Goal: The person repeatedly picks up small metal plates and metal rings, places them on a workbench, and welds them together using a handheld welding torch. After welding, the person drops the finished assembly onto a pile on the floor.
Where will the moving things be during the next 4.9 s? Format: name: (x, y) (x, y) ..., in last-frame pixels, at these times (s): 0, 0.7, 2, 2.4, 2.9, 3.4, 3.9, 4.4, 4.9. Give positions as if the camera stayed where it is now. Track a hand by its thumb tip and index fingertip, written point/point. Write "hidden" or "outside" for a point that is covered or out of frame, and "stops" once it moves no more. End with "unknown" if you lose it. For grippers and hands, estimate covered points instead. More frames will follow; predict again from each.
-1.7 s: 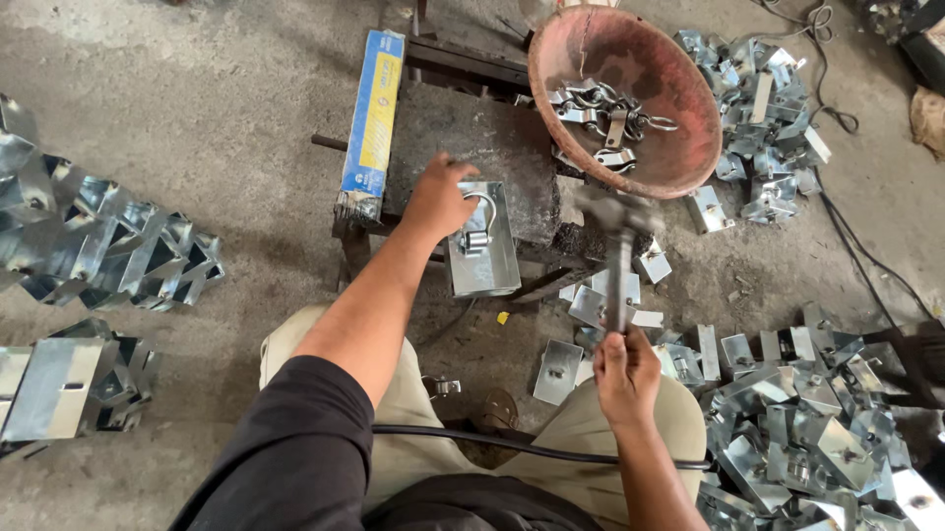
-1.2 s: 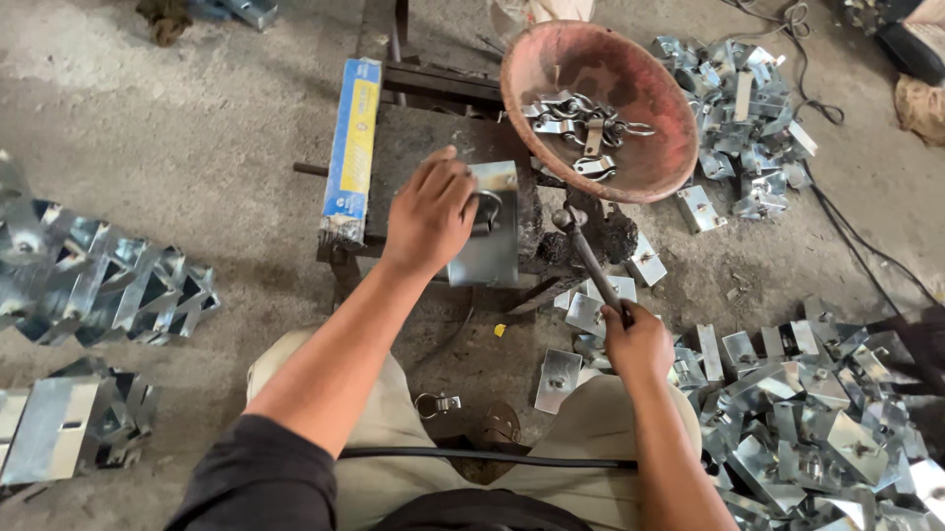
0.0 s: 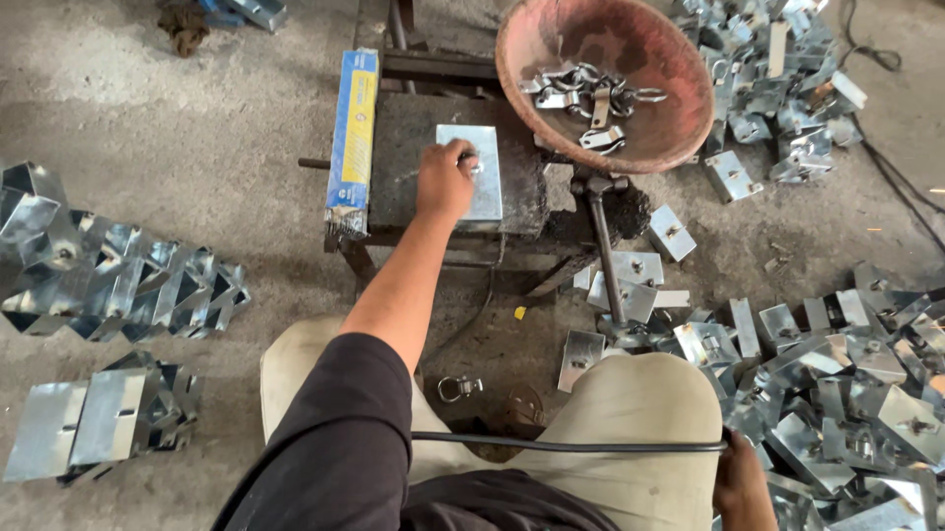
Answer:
black welding torch with cable: (734, 447) (586, 219) (550, 216) (549, 218) (555, 218) (555, 215) (550, 218) (550, 215) (605, 205)
left hand: (473, 160)/(472, 155) (460, 155)/(457, 150) (457, 155)/(454, 150) (452, 157)/(452, 151) (460, 155)/(435, 133) (453, 158)/(430, 133) (460, 156)/(433, 132) (446, 157)/(429, 130) (426, 143)/(407, 134)
right hand: (731, 427)/(700, 419) (589, 237)/(597, 218) (531, 253)/(553, 227) (531, 253)/(551, 226) (544, 249)/(556, 227) (541, 247)/(549, 226) (538, 250)/(550, 227) (537, 249)/(546, 225) (588, 236)/(598, 214)

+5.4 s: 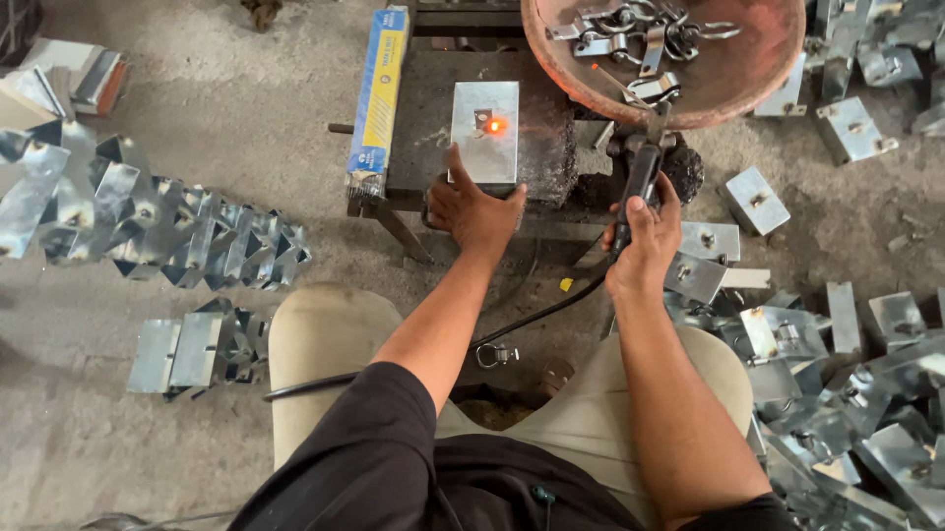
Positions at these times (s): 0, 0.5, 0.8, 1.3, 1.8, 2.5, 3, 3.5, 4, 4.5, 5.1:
ball-peen hammer: (644, 159) (644, 159) (644, 159) (644, 159) (644, 159) (628, 208) (533, 125) (570, 149) (654, 207) (663, 201) (663, 201)
black welding torch with cable: (639, 180) (649, 189) (652, 197) (773, 250) (850, 443) (806, 435) (806, 435) (806, 435) (806, 435) (823, 425) (840, 414)
folded galvanized metal plate: (484, 133) (452, 120) (460, 125) (462, 137) (466, 147) (466, 143) (470, 145) (473, 140) (479, 144) (450, 120) (505, 168)
metal ring with strap: hidden (448, 152) (455, 154) (479, 109) (496, 160) (496, 155) (499, 155) (502, 149) (478, 150) (453, 150) hidden
left hand: (521, 190)/(452, 147) (406, 187)/(483, 182) (410, 186)/(489, 177) (447, 151)/(401, 63) (446, 172)/(469, 73) (450, 170)/(458, 73) (461, 172)/(454, 61) (459, 169)/(459, 69) (471, 119)/(438, 56) (410, 175)/(479, 163) (474, 207)/(447, 128)
right hand: (635, 200)/(655, 172) (655, 191)/(660, 163) (654, 204)/(658, 173) (822, 246)/(764, 245) (845, 436)/(861, 456) (639, 272)/(656, 230) (554, 194)/(561, 145) (588, 209)/(600, 170) (665, 254)/(669, 224) (759, 274)/(792, 249) (824, 395)/(816, 392)

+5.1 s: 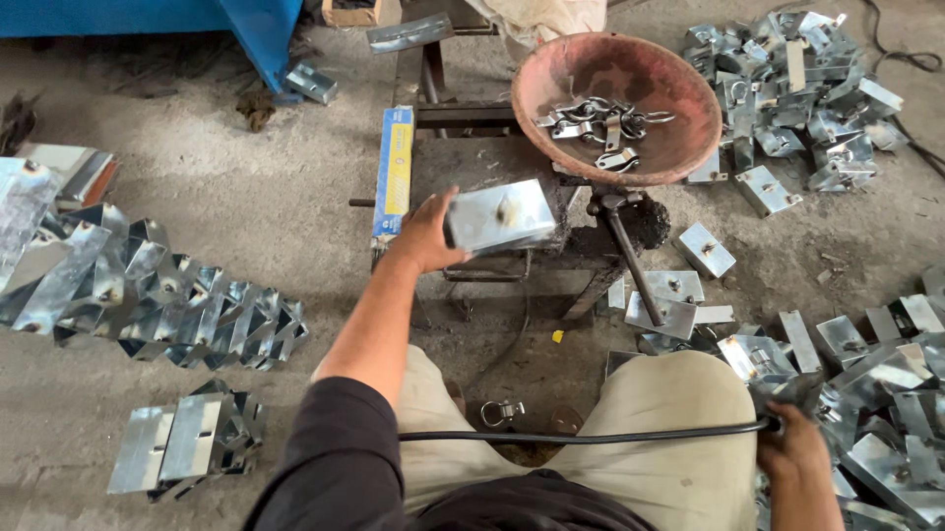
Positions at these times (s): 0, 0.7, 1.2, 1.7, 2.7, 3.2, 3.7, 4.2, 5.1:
black welding torch with cable: (786, 401) (586, 245) (573, 248) (572, 246) (567, 246) (615, 239) (479, 263) (455, 258) (457, 255)
left hand: (473, 249)/(448, 187) (447, 255)/(438, 193) (445, 251)/(442, 193) (446, 251)/(440, 194) (447, 252)/(438, 192) (482, 251)/(464, 221) (526, 343)/(524, 324) stops
right hand: (771, 397)/(765, 398) (567, 272)/(588, 247) (555, 273)/(570, 253) (554, 271)/(565, 253) (553, 270)/(562, 252) (616, 254)/(613, 244) (512, 300)/(504, 264) (491, 287)/(484, 249) (494, 282)/(489, 245)

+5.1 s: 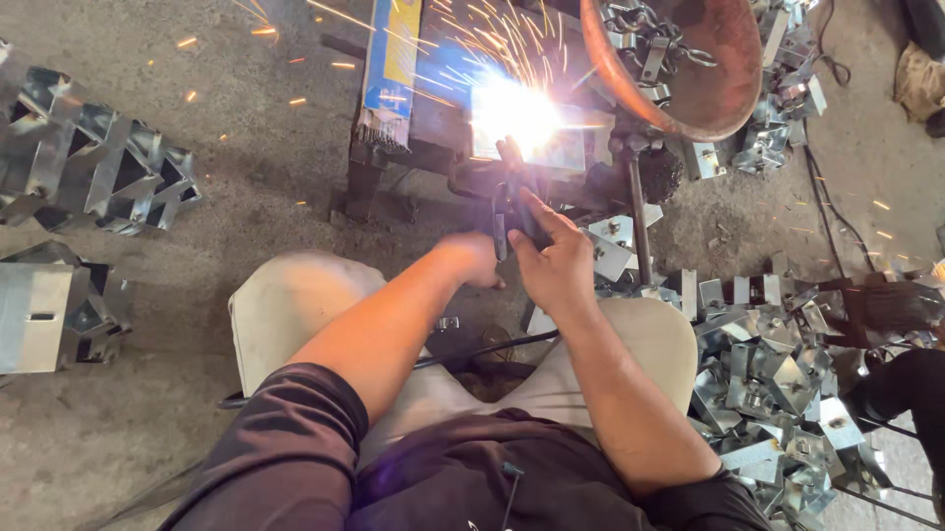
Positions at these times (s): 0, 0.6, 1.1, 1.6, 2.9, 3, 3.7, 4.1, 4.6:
black welding torch with cable: (517, 202) (517, 202) (522, 205) (691, 269) (669, 431) (669, 431) (669, 431) hidden hidden
folded galvanized metal plate: (527, 130) (527, 130) (527, 130) (527, 130) (769, 378) (761, 391) stops
folded galvanized metal plate: (33, 317) (33, 317) (33, 317) (33, 317) (33, 317) (33, 317) (33, 317) (33, 317) outside
left hand: (500, 291)/(487, 269) (500, 290)/(491, 268) (497, 290)/(483, 268) (487, 249)/(483, 213) (848, 446)/(938, 389) (812, 463)/(884, 415) (416, 225)/(406, 189) (191, 267)/(166, 251) (81, 307)/(44, 300)
right hand: (516, 235)/(525, 188) (517, 234)/(529, 188) (521, 231)/(533, 183) (700, 267)/(670, 236) (666, 461)/(657, 462) (673, 468)/(665, 468) (730, 399)/(725, 395) (685, 301)/(689, 296) (600, 251)/(606, 266)

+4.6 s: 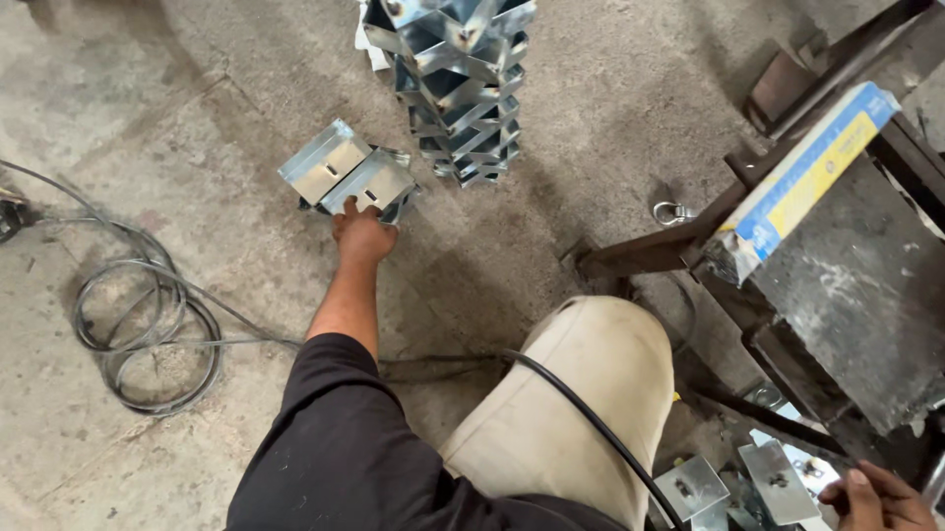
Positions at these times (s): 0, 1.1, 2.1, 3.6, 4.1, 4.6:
ball-peen hammer: (890, 431) (890, 431) (890, 431) (924, 449) outside outside
folded galvanized metal plate: (369, 187) (728, 294) (786, 395) (776, 359) (802, 368) (801, 367)
left hand: (396, 229)/(380, 211) (633, 255)/(638, 257) outside (890, 309)/(874, 302) (888, 329)/(882, 315) (891, 334)/(879, 320)
right hand: (850, 465)/(844, 484) (862, 443)/(866, 431) (809, 418)/(803, 407) (854, 450)/(904, 460) (879, 497)/(863, 489) outside

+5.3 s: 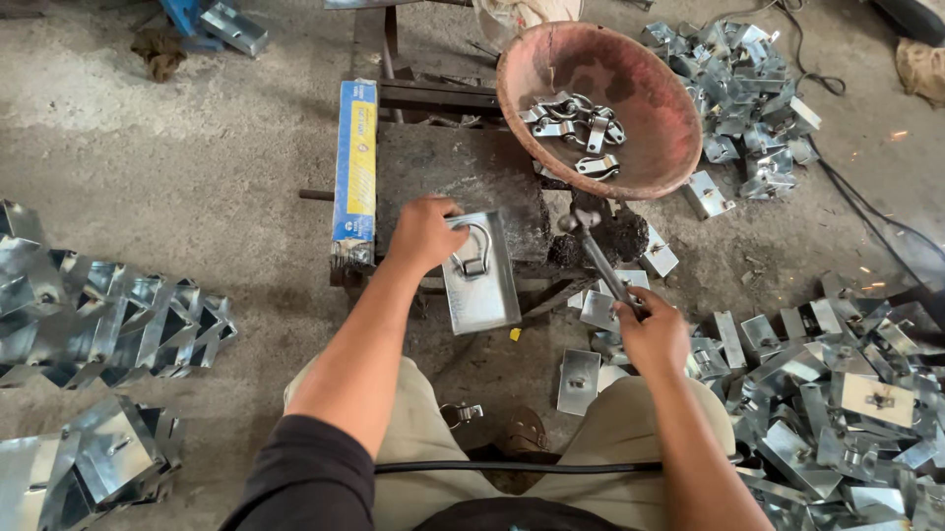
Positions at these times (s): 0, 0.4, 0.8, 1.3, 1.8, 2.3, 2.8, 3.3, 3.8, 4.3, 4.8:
black welding torch with cable: hidden hidden hidden (726, 456) (698, 274) (529, 252) (506, 252) (504, 251) stops
folded galvanized metal plate: (478, 274) (464, 209) (458, 217) (454, 212) (453, 208) (441, 204) (438, 202) stops
metal ring with strap: (471, 251) (455, 176) (457, 207) (455, 202) (454, 200) (444, 197) (442, 196) (444, 196) hidden hidden hidden
left hand: (465, 229)/(457, 214) (455, 242)/(449, 232) (456, 209)/(449, 175) (456, 199)/(454, 192) (446, 192)/(443, 183) (435, 187)/(437, 181) (432, 185)/(438, 181) (435, 185)/(439, 180) (429, 184)/(435, 178) stops
right hand: (619, 307)/(634, 291) (602, 294)/(613, 279) (708, 354)/(726, 343) (724, 432)/(705, 430) (732, 277)/(708, 268) (525, 273)/(540, 246) (501, 271)/(520, 244) (497, 272)/(518, 244) (496, 272)/(515, 242) stops

